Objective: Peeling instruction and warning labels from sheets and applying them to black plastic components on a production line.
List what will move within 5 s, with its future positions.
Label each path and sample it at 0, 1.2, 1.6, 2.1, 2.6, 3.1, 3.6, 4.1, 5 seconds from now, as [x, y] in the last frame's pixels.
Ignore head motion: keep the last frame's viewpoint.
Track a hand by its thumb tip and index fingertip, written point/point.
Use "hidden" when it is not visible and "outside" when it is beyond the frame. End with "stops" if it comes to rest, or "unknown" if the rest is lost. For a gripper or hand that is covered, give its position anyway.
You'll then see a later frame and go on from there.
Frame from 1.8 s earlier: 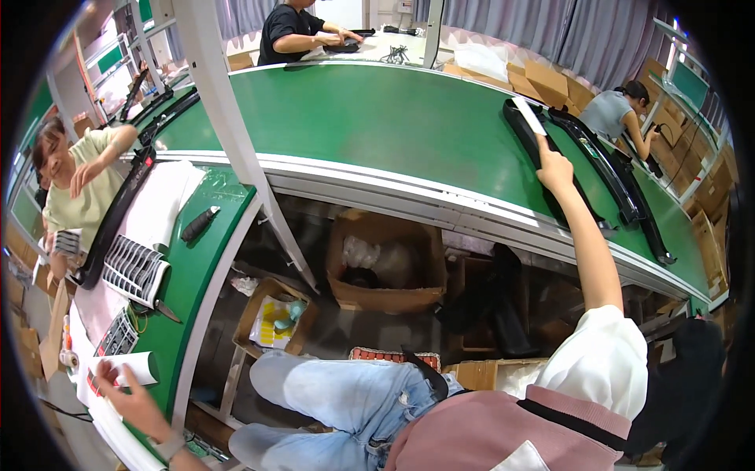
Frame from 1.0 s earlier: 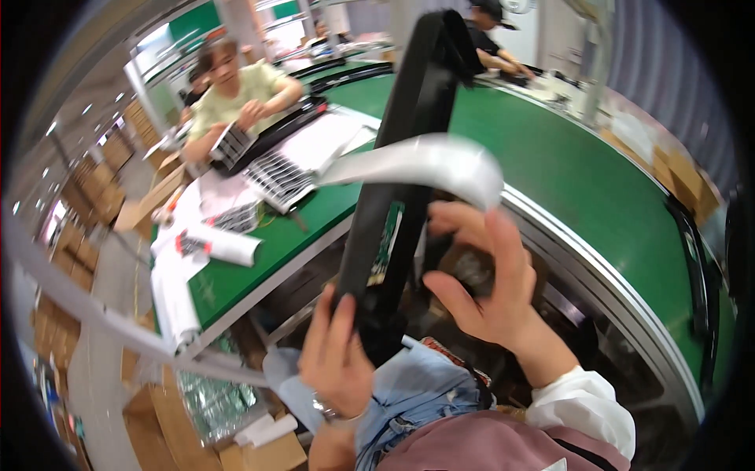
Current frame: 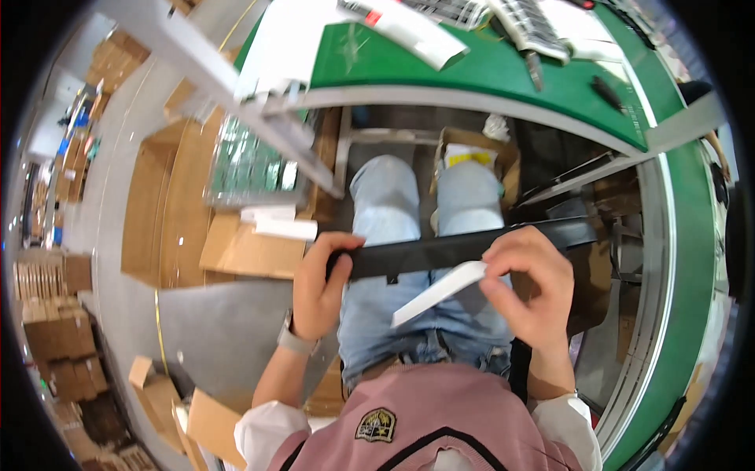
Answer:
long black plastic component: [454, 250] [443, 272] [437, 277] [441, 275] [442, 275] [442, 267] [473, 273] [699, 297] [711, 286]
black and red warning label: [439, 292] [388, 286] [387, 289] [383, 289] [383, 289] [370, 283] [369, 278] hidden hidden
left hand: [347, 260]/[354, 248] [347, 288]/[332, 298] [350, 290]/[319, 300] [346, 286]/[314, 289] [345, 283]/[315, 286] [341, 274]/[313, 284] [293, 257]/[287, 267] [360, 231]/[357, 239] [393, 239]/[390, 239]
right hand: [485, 279]/[492, 267] [435, 275]/[444, 275] [434, 278]/[445, 276] [431, 280]/[442, 280] [430, 279]/[445, 275] [422, 301]/[396, 270] [570, 271]/[573, 252] [675, 356]/[676, 352] [408, 23]/[412, 5]

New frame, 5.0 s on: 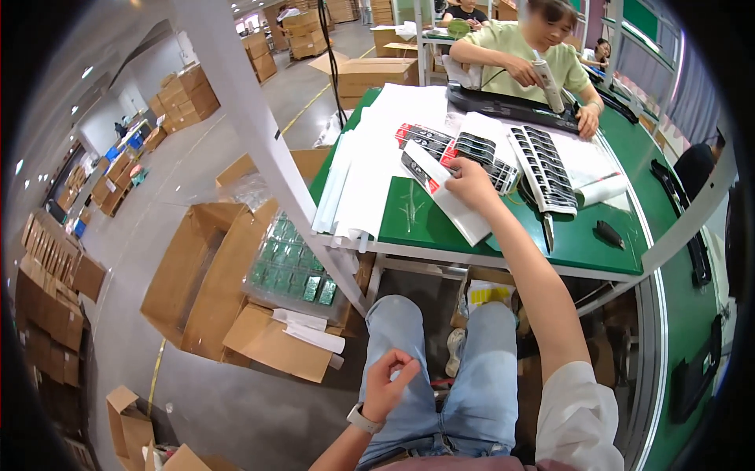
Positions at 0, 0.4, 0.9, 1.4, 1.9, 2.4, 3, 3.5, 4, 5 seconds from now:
white label backing sheet: [448, 194] [430, 247] [453, 287] [413, 327] [315, 330] [305, 325] stops
black and red warning label: [419, 172] [397, 219] [427, 298] [346, 328] [282, 378] [288, 341] [332, 344] hidden hidden hidden
long black plastic component: [682, 218] [682, 218] [682, 218] [682, 218] [682, 218] [682, 218] [682, 218] [682, 218] [682, 218] [705, 323]
left hand: [415, 364]/[412, 364] [419, 294]/[399, 267] [414, 316]/[414, 301] [319, 330]/[323, 330] [277, 391]/[281, 388] [273, 362]/[273, 356] [307, 368]/[311, 362] [397, 355]/[400, 350] [412, 368]/[412, 367] [439, 377]/[439, 376]
right hand: [445, 182]/[450, 162] [436, 283]/[427, 266] [430, 319]/[425, 310] [425, 343]/[420, 324] [310, 331]/[310, 315] [310, 309]/[312, 322] [354, 324]/[358, 325] unknown

